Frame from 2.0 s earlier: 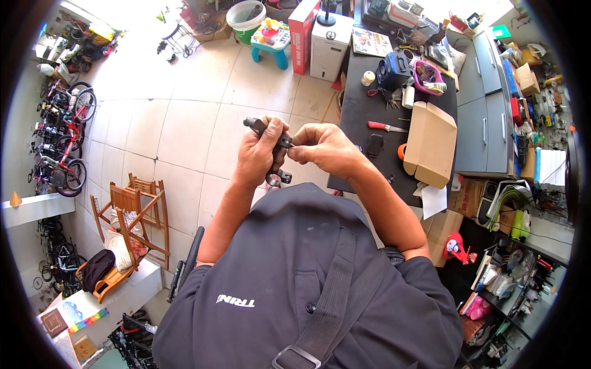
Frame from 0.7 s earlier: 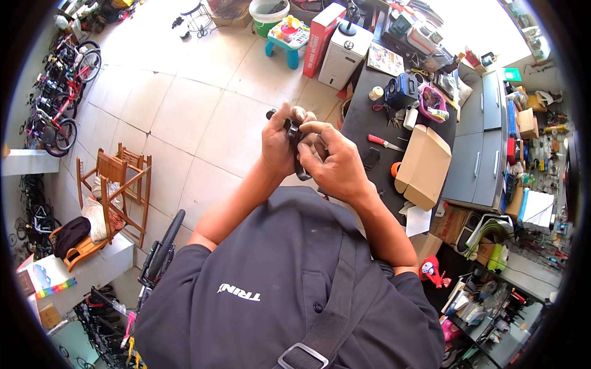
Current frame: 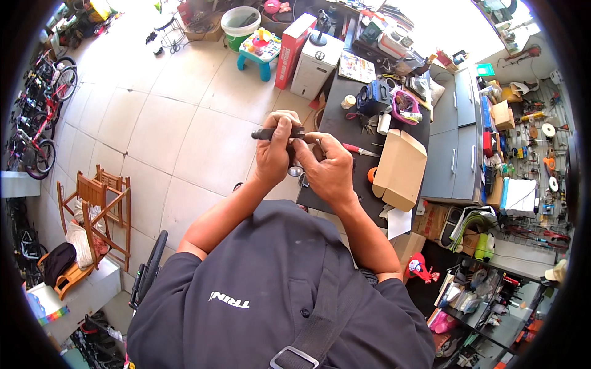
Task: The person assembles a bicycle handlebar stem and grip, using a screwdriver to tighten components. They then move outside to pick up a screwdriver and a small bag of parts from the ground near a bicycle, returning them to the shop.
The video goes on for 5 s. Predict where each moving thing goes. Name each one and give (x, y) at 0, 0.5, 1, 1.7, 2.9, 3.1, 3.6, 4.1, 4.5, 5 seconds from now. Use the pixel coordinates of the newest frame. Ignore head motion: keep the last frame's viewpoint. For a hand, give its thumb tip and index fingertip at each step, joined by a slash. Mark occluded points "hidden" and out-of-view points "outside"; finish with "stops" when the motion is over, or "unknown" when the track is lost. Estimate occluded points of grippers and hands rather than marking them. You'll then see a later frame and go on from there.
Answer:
black handlebar mount with ring clamp: (287, 137) (282, 142) (287, 150) (286, 165) (285, 171) (285, 171) (279, 165) stops
small silver bolt: hidden hidden hidden (312, 142) (308, 146) (307, 148) (307, 154) (311, 148) (311, 152) (310, 155)
left hand: (283, 120)/(293, 125) (301, 140)/(299, 124) (303, 144)/(302, 123) (302, 137)/(307, 151) (297, 140)/(304, 152) (300, 146)/(303, 148) (302, 157)/(303, 149) (306, 152)/(306, 145) (304, 156)/(308, 145) (304, 162)/(308, 148)
right hand: (300, 146)/(307, 139) (307, 142)/(304, 135) (319, 131)/(301, 134) (313, 148)/(312, 142) (318, 158)/(318, 150) (316, 160)/(317, 154) (317, 164)/(317, 158) (320, 157)/(323, 152) (319, 163)/(320, 156) (316, 167)/(319, 157)

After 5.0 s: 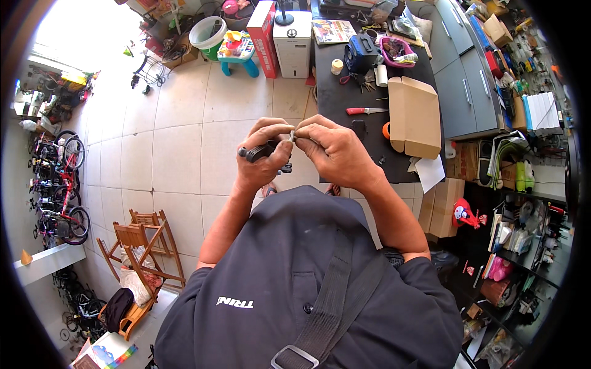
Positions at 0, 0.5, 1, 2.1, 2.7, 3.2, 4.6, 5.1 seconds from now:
black handlebar mount with ring clamp: (265, 152) (267, 154) (270, 149) (298, 178) (325, 173) (314, 167) (315, 165) (320, 164)
black phone holder with side bracket: hidden hidden (364, 158) (364, 158) (364, 158) (364, 158) (373, 126) (366, 134)
small silver bolt: (292, 136) (295, 139) (304, 140) (346, 189) hidden hidden hidden hidden
left hand: (289, 144)/(288, 129) (291, 147)/(292, 132) (288, 132)/(286, 125) (307, 161)/(307, 167) (331, 164)/(330, 168) (321, 159)/(319, 157) (323, 148)/(320, 154) (328, 149)/(325, 154)
right hand: (301, 145)/(300, 134) (304, 148)/(303, 142) (311, 151)/(309, 147) (348, 191)/(343, 189) (376, 165)/(383, 167) (378, 170)/(378, 169) (372, 139)/(372, 143) (359, 147)/(361, 136)

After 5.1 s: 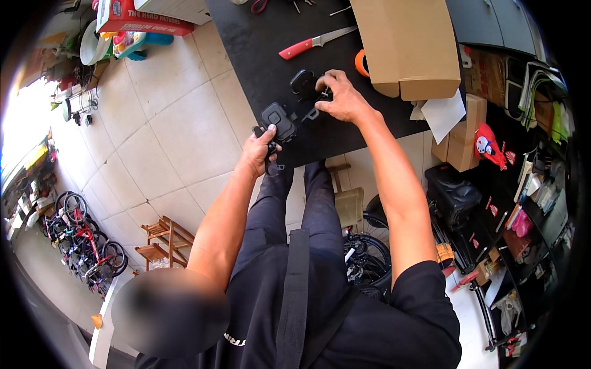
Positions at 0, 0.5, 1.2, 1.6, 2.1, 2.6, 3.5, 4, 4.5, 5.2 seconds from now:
black handlebar mount with ring clamp: (269, 152) (276, 153) (278, 157) (289, 149) (277, 158) (296, 145) (439, 189) (530, 176) (549, 172) (548, 229)
gray-black phone holder with corner grips: (278, 122) (285, 121) (283, 125) (300, 111) (284, 126) (304, 107) (480, 179) (547, 172) (561, 170) (557, 225)
black phone holder cradle: (304, 83) (300, 70) (345, 88) (337, 75) (320, 81) (328, 92) (553, 196) (556, 244) (542, 268) (551, 270)
black phone holder with side bracket: (317, 107) (324, 118) (324, 118) (324, 118) (324, 118) (320, 136) (493, 228) (541, 217) (551, 201) (545, 244)
left hand: (274, 126)/(273, 132) (281, 124)/(280, 131) (277, 127)/(281, 134) (296, 114)/(302, 120) (277, 127)/(287, 132) (292, 109)/(307, 115) (457, 156)/(463, 160) (541, 158)/(541, 174) (559, 163)/(555, 170) (557, 219)/(553, 226)
right hand: (320, 107)/(320, 85) (307, 94)/(323, 58) (347, 106)/(354, 86) (335, 97)/(344, 75) (322, 99)/(330, 78) (326, 108)/(339, 89) (525, 196)/(533, 146) (545, 234)/(549, 220) (539, 259)/(537, 261) (541, 258)/(547, 248)

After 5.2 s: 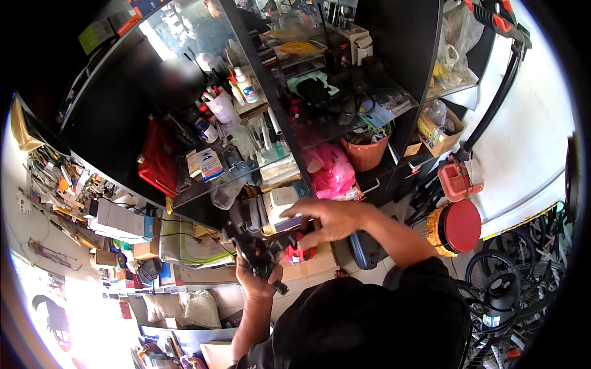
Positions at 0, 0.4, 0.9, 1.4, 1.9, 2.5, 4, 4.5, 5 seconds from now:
black handlebar mount with ring clamp: (261, 268) (265, 257) (279, 251) (293, 247) (280, 253) (283, 253) (255, 256) (247, 283) (237, 331)
gray-black phone holder with corner grips: (242, 242) (242, 222) (262, 217) (275, 203) (307, 92) (315, 87) hidden hidden hidden
black phone holder with side bracket: (282, 244) (323, 149) (323, 80) hidden hidden hidden hidden hidden hidden
left hand: (238, 252)/(254, 240) (235, 234)/(261, 228) (258, 231)/(282, 221) (290, 224)/(291, 216) (272, 231)/(277, 224) (274, 235)/(279, 230) (240, 251)/(249, 244) (235, 286)/(244, 268) (231, 331)/(232, 316)
right hand: (301, 239)/(287, 212) (329, 152)/(325, 149) (295, 185)/(292, 174) (298, 193)/(293, 186) (300, 100)/(318, 90) (313, 106)/(318, 89) (271, 270)/(268, 246) (254, 294)/(251, 270) (248, 339)/(241, 322)

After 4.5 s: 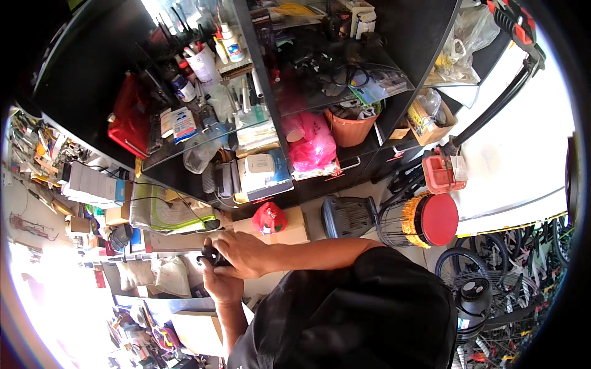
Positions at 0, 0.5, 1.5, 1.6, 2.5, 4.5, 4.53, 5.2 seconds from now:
black handlebar mount with ring clamp: (213, 256) (203, 306) (245, 312) (244, 314) outside (236, 360) (233, 357) outside
left hand: (201, 260)/(211, 240) (197, 306)/(198, 290) outside outside outside (225, 358)/(228, 358) (222, 355)/(225, 355) (237, 366)/(241, 367)
right hand: (220, 269)/(218, 242) (215, 315)/(207, 296) (240, 316)/(246, 311) (241, 319)/(247, 313) outside (248, 216)/(252, 224) (254, 211)/(256, 219) (245, 210)/(246, 195)

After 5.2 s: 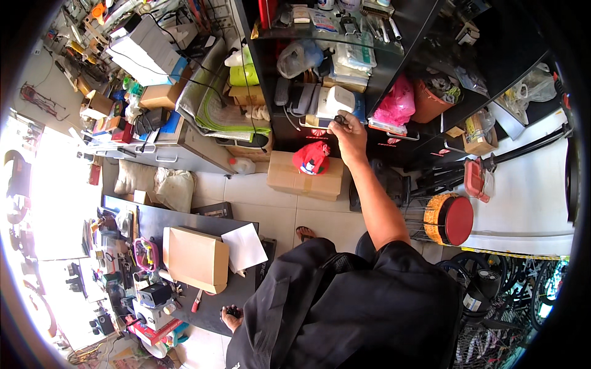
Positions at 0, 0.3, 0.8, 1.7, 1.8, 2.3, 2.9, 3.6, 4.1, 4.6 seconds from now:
black handlebar mount with ring clamp: (233, 312) (233, 304) (242, 312) outside outside outside outside outside outside outside
left hand: (221, 305)/(224, 307) (222, 296)/(226, 299) (225, 307)/(235, 308) outside outside outside outside outside outside outside
right hand: (333, 124)/(338, 112) (336, 123)/(341, 113) (314, 135)/(310, 135) (228, 360)/(228, 355) outside outside outside outside outside outside

